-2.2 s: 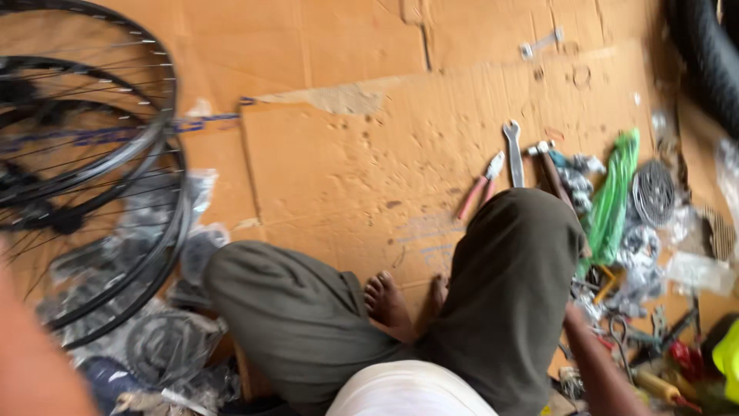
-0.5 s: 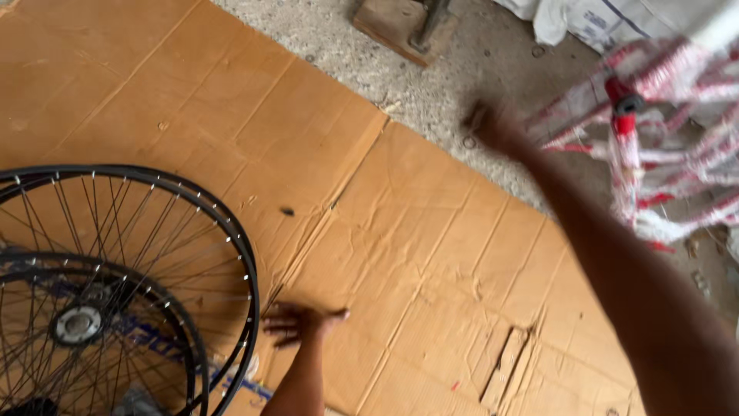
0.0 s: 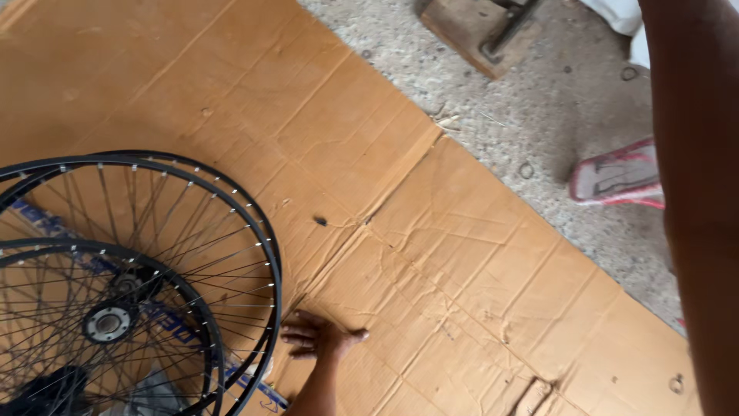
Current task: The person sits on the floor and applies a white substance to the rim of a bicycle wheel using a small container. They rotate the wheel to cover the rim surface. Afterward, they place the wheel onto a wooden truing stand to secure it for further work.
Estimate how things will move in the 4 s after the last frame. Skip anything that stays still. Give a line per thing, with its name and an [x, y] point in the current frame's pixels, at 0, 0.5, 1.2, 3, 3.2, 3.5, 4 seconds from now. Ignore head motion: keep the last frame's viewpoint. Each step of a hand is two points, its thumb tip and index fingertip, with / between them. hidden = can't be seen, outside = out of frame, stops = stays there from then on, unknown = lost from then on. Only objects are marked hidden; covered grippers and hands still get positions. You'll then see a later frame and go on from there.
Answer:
metal truing stand with wooden base: [491, 32] [509, 41] outside hidden outside outside outside
left hand: [370, 330]/[288, 311] [375, 323]/[287, 304] [376, 326]/[288, 308] outside outside outside outside
right hand: [547, 16]/[550, 14] outside/[571, 13] outside unknown

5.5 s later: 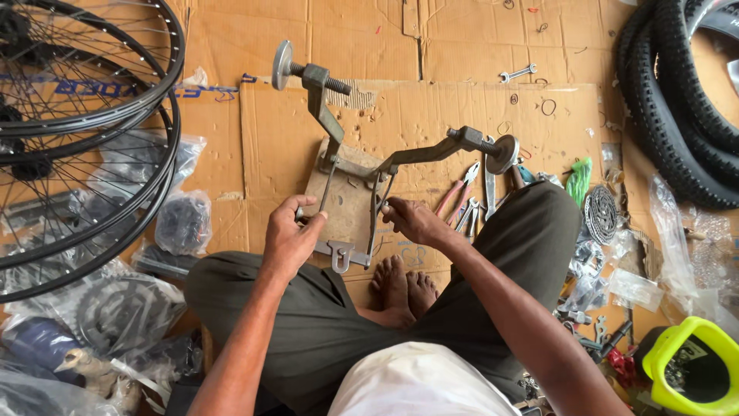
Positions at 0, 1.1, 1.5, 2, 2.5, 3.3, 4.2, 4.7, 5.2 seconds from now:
metal truing stand with wooden base: [358, 179] [354, 176] [357, 173] [341, 170] [344, 171] [354, 165] stops
black spoked bicycle wheel: [23, 37] [23, 37] [23, 37] [23, 37] outside hidden [410, 4] [406, 7] [387, 19]
left hand: [322, 215]/[313, 203] [313, 246]/[303, 241] [321, 244]/[304, 234] outside outside unknown
right hand: [380, 208]/[384, 213] [389, 241]/[389, 219] [401, 252]/[399, 230] [468, 120]/[474, 115] [459, 120]/[461, 115] [454, 122]/[455, 116] [472, 86]/[450, 90] [408, 65]/[407, 54] [401, 35]/[407, 32]

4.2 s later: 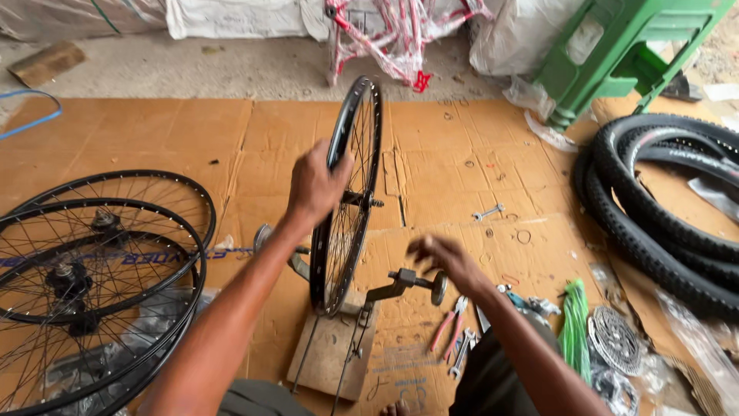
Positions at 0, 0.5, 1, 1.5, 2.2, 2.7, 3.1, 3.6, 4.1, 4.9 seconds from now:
black spoked bicycle wheel: [350, 199] [344, 199] [345, 201] [348, 202] [336, 270] [338, 299] [333, 293] [330, 280] stops
left hand: [353, 150]/[340, 157] [353, 173]/[344, 170] [350, 176]/[346, 169] [356, 181]/[351, 174] [268, 351]/[278, 336] [337, 311]/[332, 309] [329, 301]/[331, 313] [329, 291]/[329, 305] [333, 285]/[342, 292] [333, 286]/[347, 277]
right hand: [416, 240]/[404, 243] [377, 227]/[377, 218] [367, 208]/[373, 205] [371, 194]/[373, 213] [350, 217]/[351, 214] [319, 246]/[334, 254] [401, 268]/[406, 246] [416, 275]/[413, 279] [421, 274]/[416, 280] [437, 306]/[437, 276]

